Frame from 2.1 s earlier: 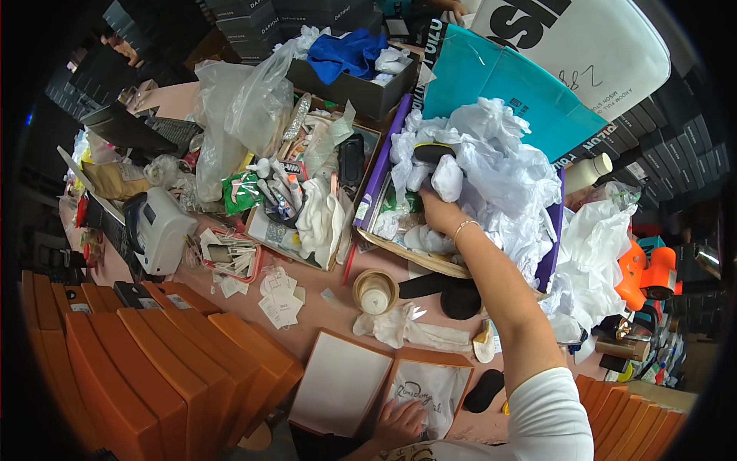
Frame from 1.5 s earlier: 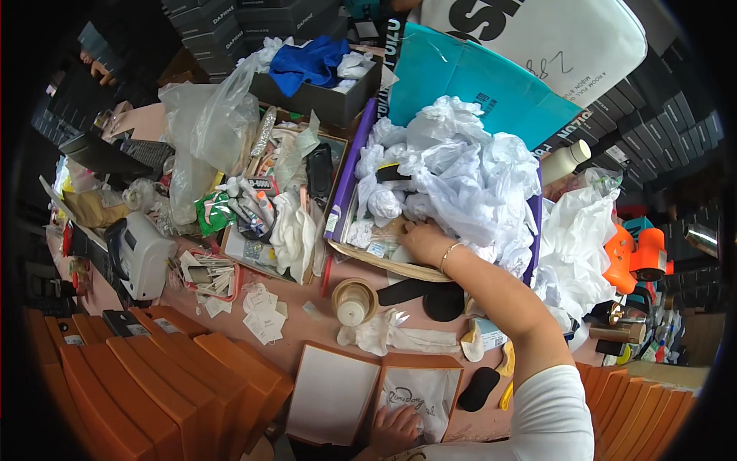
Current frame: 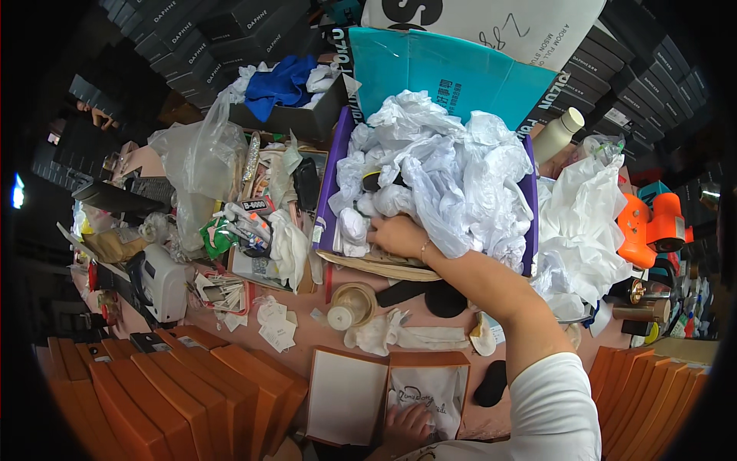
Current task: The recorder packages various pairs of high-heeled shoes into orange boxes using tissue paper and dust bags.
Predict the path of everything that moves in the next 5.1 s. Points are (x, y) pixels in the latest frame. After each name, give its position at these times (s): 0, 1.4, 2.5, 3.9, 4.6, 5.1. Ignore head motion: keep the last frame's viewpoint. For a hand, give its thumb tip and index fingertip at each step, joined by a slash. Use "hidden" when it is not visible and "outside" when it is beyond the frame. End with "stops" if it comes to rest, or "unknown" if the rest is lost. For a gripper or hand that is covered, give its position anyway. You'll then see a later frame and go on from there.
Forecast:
orange shoebox base: (426, 398) (426, 398) (415, 386) hidden hidden hidden
orange shoebox lid: (347, 398) (344, 383) (409, 367) hidden hidden hidden
left hand: (426, 424)/(426, 415) (378, 414)/(365, 403) (378, 391)/(376, 387) unknown
right hand: (381, 243)/(376, 237) (443, 390)/(448, 377) (439, 396)/(447, 381) unknown

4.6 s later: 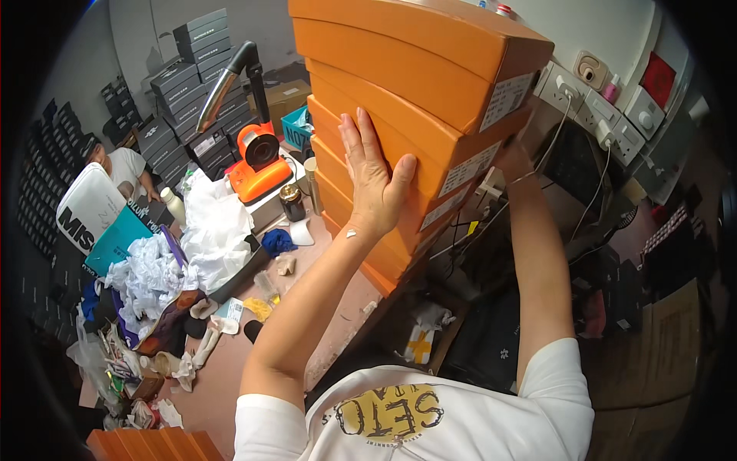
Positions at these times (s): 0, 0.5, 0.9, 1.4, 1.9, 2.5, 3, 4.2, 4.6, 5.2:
orange shoebox base: outside outside outside outside (268, 437) (247, 394) (242, 390) stops
orange shoebox lid: hidden hidden hidden hidden (223, 419) (239, 393) (207, 442) stops
white dust bag: hidden hidden hidden hidden hidden hidden (226, 392) (204, 410) (213, 425) (192, 435)
left hand: (416, 160)/(361, 110) (400, 245)/(361, 197) (170, 459)/(144, 452) unknown
right hand: (512, 93)/(496, 88) (564, 199)/(540, 177) (275, 410)/(264, 405) outside/(123, 429) (231, 399)/(240, 407) (256, 387)/(263, 383) (253, 414)/(240, 396) (216, 413)/(211, 400) (221, 402)/(217, 393) (270, 373)/(265, 362)

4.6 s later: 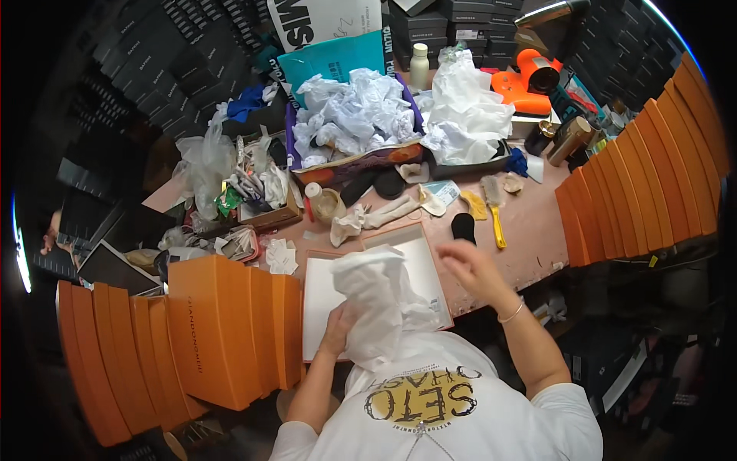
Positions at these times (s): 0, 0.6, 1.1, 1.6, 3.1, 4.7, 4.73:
white dust bag: (374, 300) (331, 300) (345, 279) (348, 258) (460, 221) (464, 257) (466, 255)
white dust bag: hidden (405, 290) (405, 290) (389, 290) (488, 162) (459, 175) (463, 172)
crumpled bluish-white tissue paper: hidden hidden hidden hidden (458, 106) (473, 97) (473, 97)
left hand: (356, 312)/(368, 303) (293, 305)/(291, 298) (340, 308)/(341, 296) (366, 270)/(360, 260) (435, 221)/(438, 206) (406, 232)/(403, 230) (411, 232)/(408, 230)
right hand: (437, 282)/(432, 269) (480, 275)/(473, 262) (427, 305)/(428, 277) (411, 309)/(404, 298) (474, 119)/(477, 115) (473, 139)/(476, 115) (473, 128)/(480, 95)

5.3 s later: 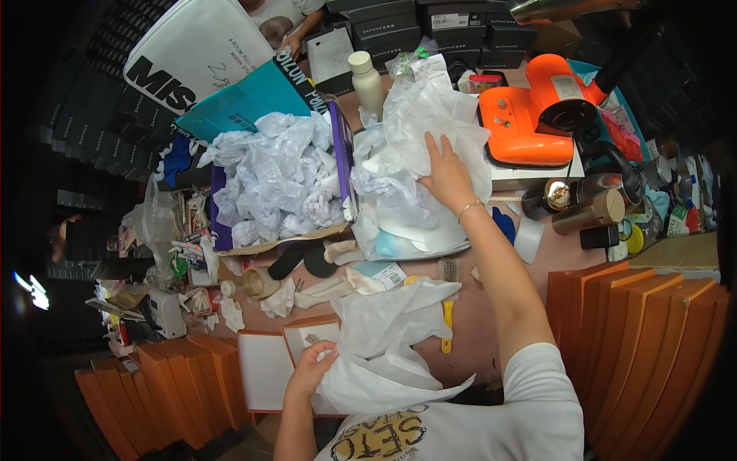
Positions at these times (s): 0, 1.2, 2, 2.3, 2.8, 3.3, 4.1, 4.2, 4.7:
white dust bag: (380, 386) (333, 177) (312, 241) (330, 259) (354, 376) (388, 401) (315, 327) (316, 333) (288, 364)
white dust bag: (394, 317) (418, 214) (420, 297) (440, 294) (364, 266) (391, 286) (413, 203) (422, 195) (405, 199)
left hand: (336, 351)/(338, 349) (309, 264)/(303, 252) (263, 289)/(265, 286) (298, 308)/(300, 294) (321, 340)/(339, 317) (360, 353)/(362, 336) (277, 374)/(279, 368) (283, 376)/(286, 371) (240, 394)/(240, 385)
right hand: (426, 178)/(429, 148) (457, 189)/(460, 157) (448, 311)/(437, 292) (475, 271)/(466, 259) (370, 359)/(347, 348) (375, 373)/(361, 362) (404, 245)/(413, 235) (410, 228)/(422, 220) (386, 240)/(385, 232)

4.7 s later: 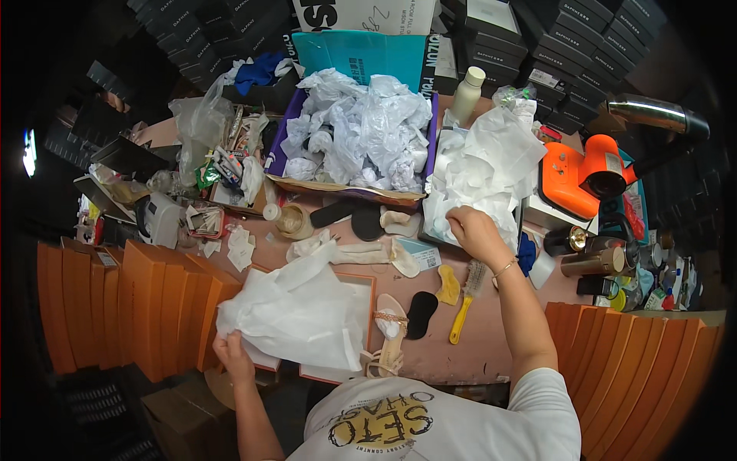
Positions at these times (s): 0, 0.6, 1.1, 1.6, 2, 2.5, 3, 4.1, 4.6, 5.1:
beige high-heeled sandal: (343, 332) (343, 332) (343, 332) (343, 332) (343, 332) (343, 332) (343, 332) (330, 334) (334, 364) (336, 366)
white dust bag: (297, 313) (277, 316) (280, 311) (279, 313) (283, 311) (283, 311) (283, 311) (289, 305) (274, 312) (274, 312)
crumpled bluish-white tissue paper: hidden hidden (475, 170) (479, 151) (479, 171) (332, 117) (315, 146) stops
left hand: (234, 330)/(236, 319) (278, 349)/(274, 344) (283, 341)/(278, 339) (264, 357)/(255, 347) (439, 221)/(449, 168) (313, 137)/(317, 113) (298, 178)/(298, 169) (290, 324)/(288, 313) (295, 351)/(307, 337) (319, 344)/(346, 346)
right hand: (452, 223)/(449, 217) (451, 203)/(461, 195) (487, 170)/(486, 173) (494, 158)/(491, 151) (489, 184)/(488, 176) (464, 248)/(460, 218) (439, 229)/(434, 219) (355, 349)/(361, 324) (348, 379)/(355, 358) (344, 382)/(347, 362)

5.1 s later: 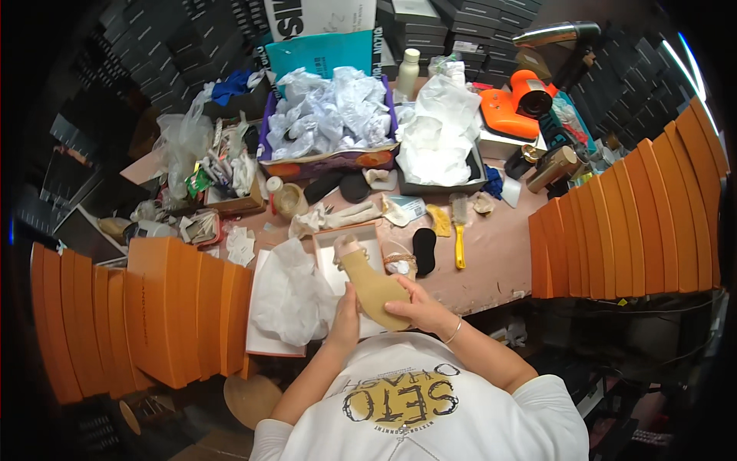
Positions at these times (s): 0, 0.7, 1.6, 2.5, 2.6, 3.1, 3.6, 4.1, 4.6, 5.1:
beige high-heeled sandal with paper stuffing: (398, 263) (398, 263) (398, 263) (398, 263) (398, 263) (398, 263) (344, 244) (308, 296) (340, 281) (352, 281)
beige high-heeled sandal: (373, 288) (341, 342) (332, 326) (332, 333) (327, 325) (297, 293) stops
small white and yellow wiping cloth: (395, 212) (395, 212) (366, 252) (327, 288) (319, 313) (413, 295) (351, 295) (363, 266) (371, 227) (392, 221)
left hand: (349, 284)/(372, 283) (327, 310)/(370, 310) (301, 293)/(335, 289) (311, 293)/(339, 284) (308, 290)/(337, 282) (303, 272)/(282, 253) (333, 236)/(351, 234) (271, 275)/(328, 265) (316, 251)/(348, 260) (301, 242)/(320, 236)
right hand: (385, 304)/(380, 288) (389, 266)/(385, 265) (370, 266)/(376, 241) (328, 304)/(336, 299) (324, 330)/(332, 322) (409, 282)/(406, 289) (348, 305)/(354, 301) (367, 264)/(375, 261) (370, 242)/(375, 221) (357, 281)/(349, 252)

